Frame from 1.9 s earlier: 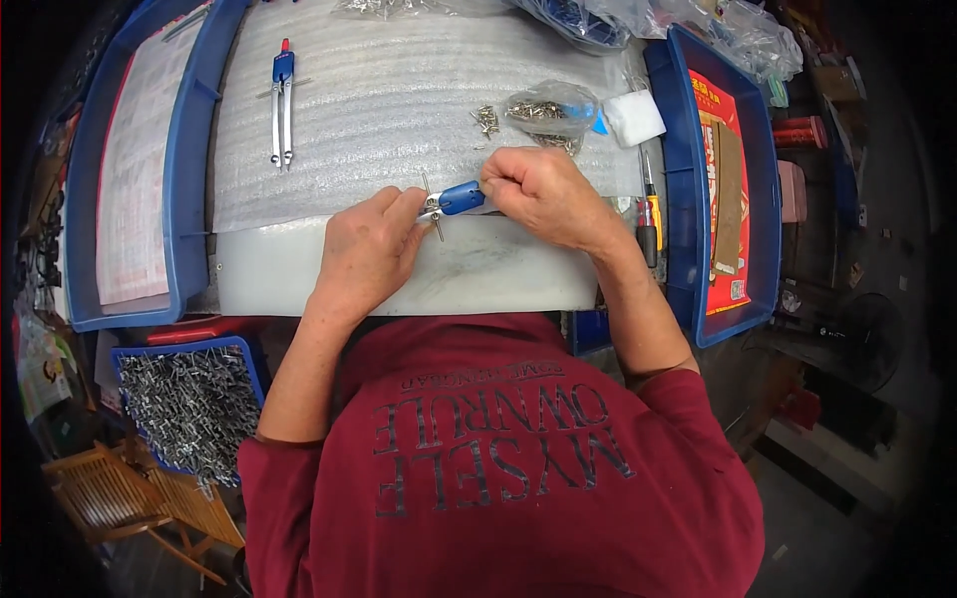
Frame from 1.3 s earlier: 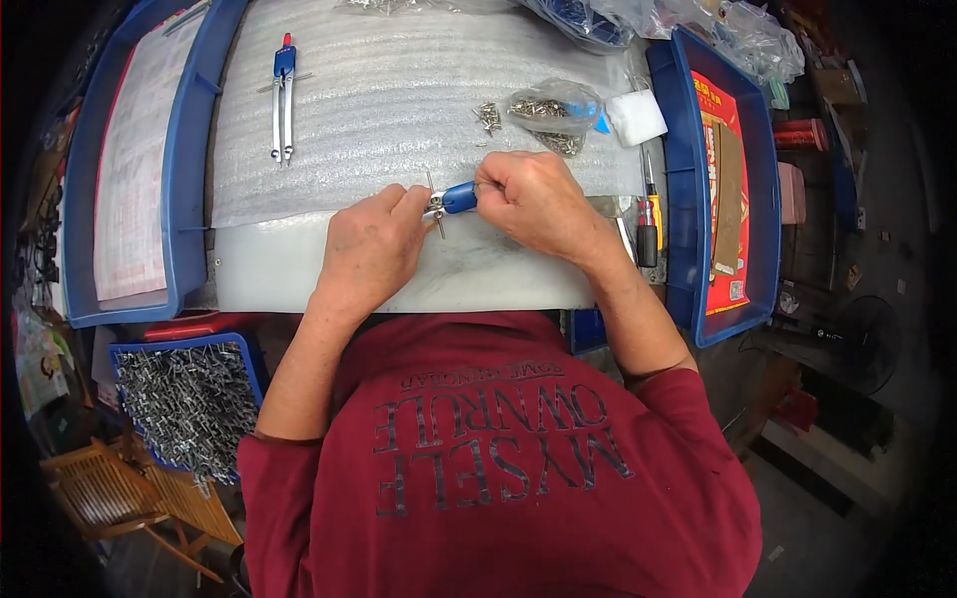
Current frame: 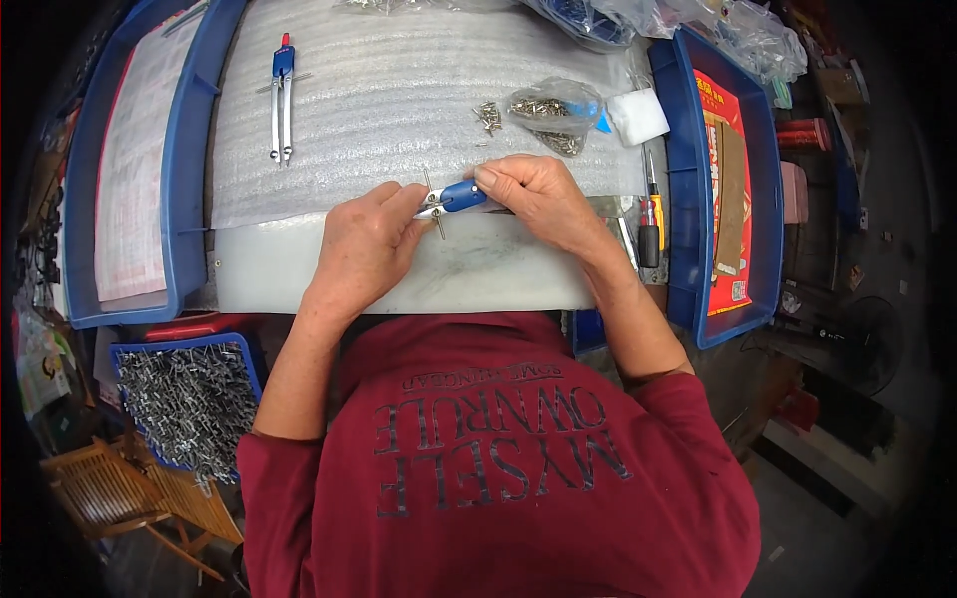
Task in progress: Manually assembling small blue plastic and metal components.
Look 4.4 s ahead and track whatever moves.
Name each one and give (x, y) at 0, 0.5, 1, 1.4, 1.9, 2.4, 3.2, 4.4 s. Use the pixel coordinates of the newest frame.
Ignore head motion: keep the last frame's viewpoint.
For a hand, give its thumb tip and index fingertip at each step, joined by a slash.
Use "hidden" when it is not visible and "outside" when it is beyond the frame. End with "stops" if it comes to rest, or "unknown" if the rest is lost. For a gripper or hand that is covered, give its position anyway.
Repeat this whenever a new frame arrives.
right hand: (478, 181)/(469, 185) (470, 182)/(471, 191) (483, 203)/(472, 175) (478, 212)/(469, 181) (478, 209)/(471, 179) (480, 218)/(470, 181) (514, 158)/(511, 145) (495, 195)/(502, 191)

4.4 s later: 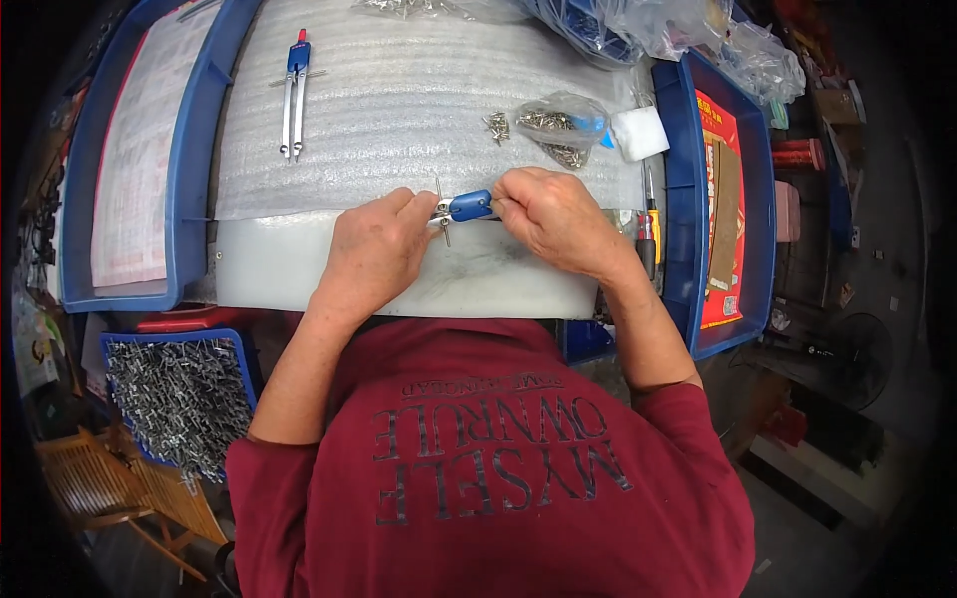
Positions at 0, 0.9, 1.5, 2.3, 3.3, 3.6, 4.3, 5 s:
left hand: (425, 230)/(427, 210) (430, 232)/(427, 211) (433, 234)/(430, 209) (425, 228)/(429, 201) (442, 231)/(433, 211) (445, 236)/(439, 214) (449, 236)/(446, 217) (448, 244)/(448, 220)
right hand: (500, 204)/(506, 200) (497, 204)/(503, 202) (494, 205)/(501, 203) (501, 193)/(513, 181) (487, 187)/(481, 192) (489, 196)/(483, 198) (494, 192)/(488, 194) (494, 201)/(488, 206)

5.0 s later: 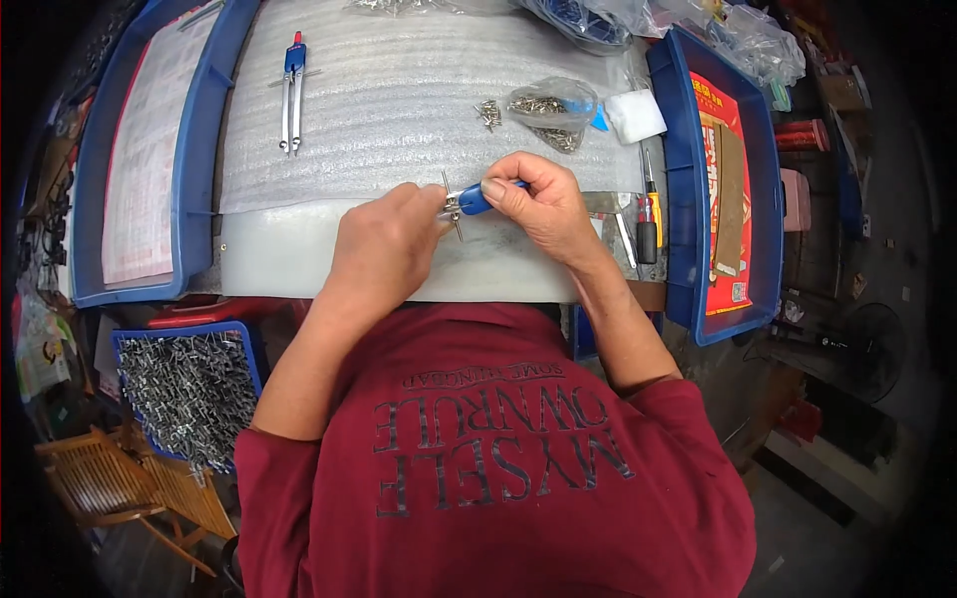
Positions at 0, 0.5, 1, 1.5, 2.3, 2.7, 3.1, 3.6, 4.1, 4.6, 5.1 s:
metal drawing compass with blue plastic head: (465, 202) (459, 206) (463, 211) (460, 210) (460, 228) (456, 213) (460, 205) (464, 201) (474, 157) stops
left hand: (443, 229)/(441, 205) (432, 232)/(432, 198) (467, 225)/(431, 239) (462, 214)/(428, 240) (472, 240)/(403, 250) (467, 221)/(396, 240) (468, 210)/(411, 235) (475, 207)/(420, 232) (462, 181)/(451, 184) (453, 175)/(448, 162) (446, 180)/(445, 165)
right hand: (486, 186)/(482, 191) (497, 191)/(478, 184) (474, 242)/(473, 195) (472, 242)/(466, 194) (479, 259)/(466, 222) (472, 241)/(470, 203) (473, 236)/(472, 190) (472, 232)/(471, 184) (513, 156)/(535, 96) (507, 154)/(513, 148) (503, 157)/(507, 156)

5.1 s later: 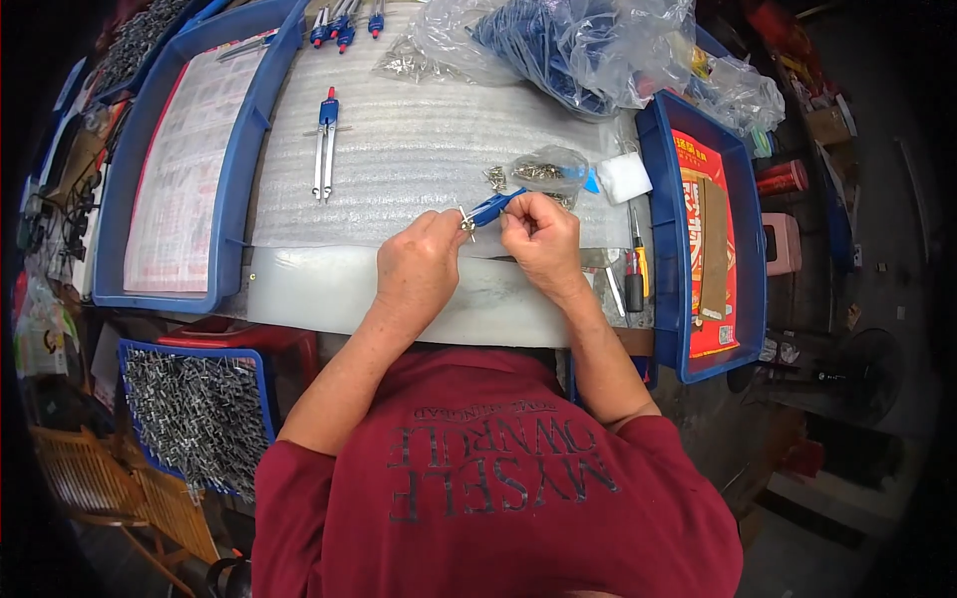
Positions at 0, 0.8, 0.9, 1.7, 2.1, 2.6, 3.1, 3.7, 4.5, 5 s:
metal drawing compass with blue plastic head: (477, 217) (480, 201) (473, 199) (460, 205) (461, 204) (466, 209) (474, 203) (480, 197) (486, 191) (495, 194)
left hand: (458, 237)/(457, 223) (462, 217)/(458, 213) (458, 218)/(455, 214) (447, 221)/(438, 218) (449, 222)/(440, 221) (447, 228)/(444, 218) (454, 222)/(453, 213) (450, 221)/(458, 198) (457, 219)/(463, 188) (463, 222)/(470, 186)
right hand: (507, 217)/(511, 216) (507, 203)/(514, 210) (514, 204)/(516, 207) (493, 206)/(497, 198) (488, 207)/(493, 201) (493, 207)/(498, 204) (502, 197)/(506, 203) (506, 198)/(508, 203) (514, 192)/(516, 199) (523, 199)/(528, 202)

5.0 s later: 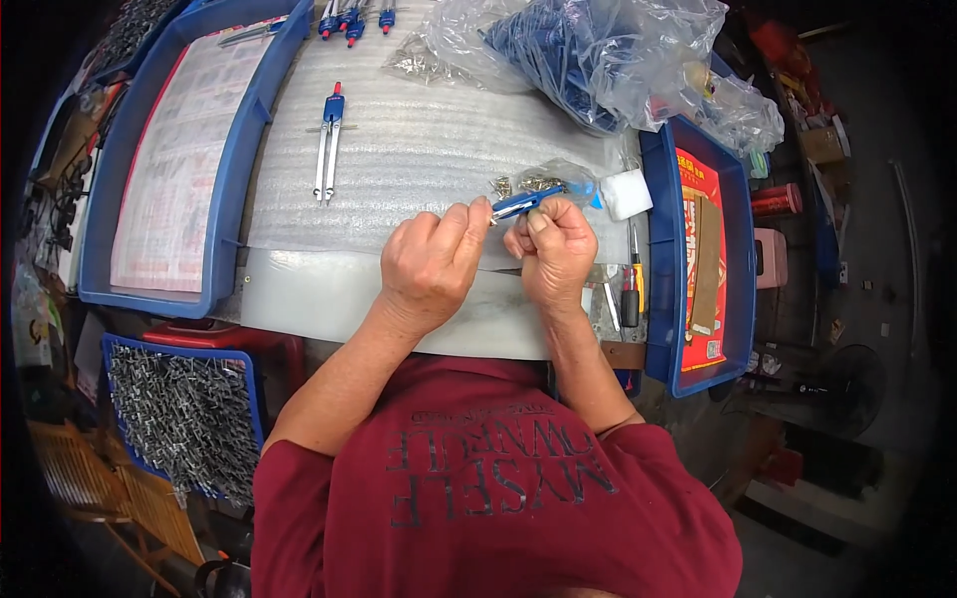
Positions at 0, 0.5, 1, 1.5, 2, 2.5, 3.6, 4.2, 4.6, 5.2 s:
metal drawing compass with blue plastic head: (505, 208) (498, 202) (498, 203) (472, 198) (461, 217) (478, 250) (478, 253) (484, 272) stops
left hand: (470, 233)/(481, 198) (467, 225)/(475, 202) (468, 221)/(476, 209) (452, 216)/(451, 205) (447, 234)/(451, 230) (467, 256)/(469, 274) (476, 272)/(469, 236) (474, 290)/(478, 258) stops
right hand: (531, 213)/(536, 216) (523, 201)/(527, 211) (522, 206)/(526, 215) (516, 199)/(516, 203) (522, 217)/(524, 209) (511, 217)/(502, 218) (523, 236)/(511, 233) (500, 293)/(503, 250) (506, 298)/(506, 257) (508, 295)/(508, 254)

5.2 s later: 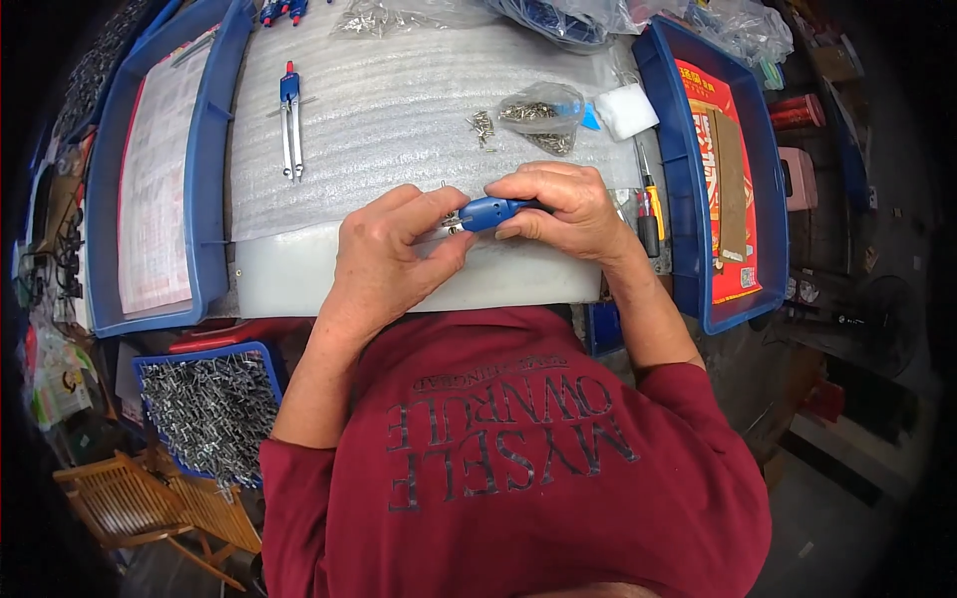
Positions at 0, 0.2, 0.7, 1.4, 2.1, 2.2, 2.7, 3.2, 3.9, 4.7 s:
metal drawing compass with blue plastic head: (470, 218) (469, 216) (469, 211) (430, 185) (405, 168) (402, 167) (423, 177) (431, 182) (451, 205) (468, 201)
left hand: (460, 240)/(458, 208) (460, 238)/(458, 206) (462, 231)/(461, 199) (423, 202)/(418, 178) (401, 186)/(393, 155) (402, 185)/(393, 160) (414, 194)/(412, 167) (427, 197)/(423, 172) (444, 222)/(441, 197) (457, 220)/(454, 189)
right hand: (498, 237)/(491, 192) (496, 236)/(491, 190) (498, 230)/(491, 186) (493, 190)/(493, 159) (491, 191)/(490, 171) (491, 193)/(490, 172) (488, 190)/(486, 171) (489, 191)/(489, 172) (470, 222)/(471, 182) (487, 220)/(490, 176)

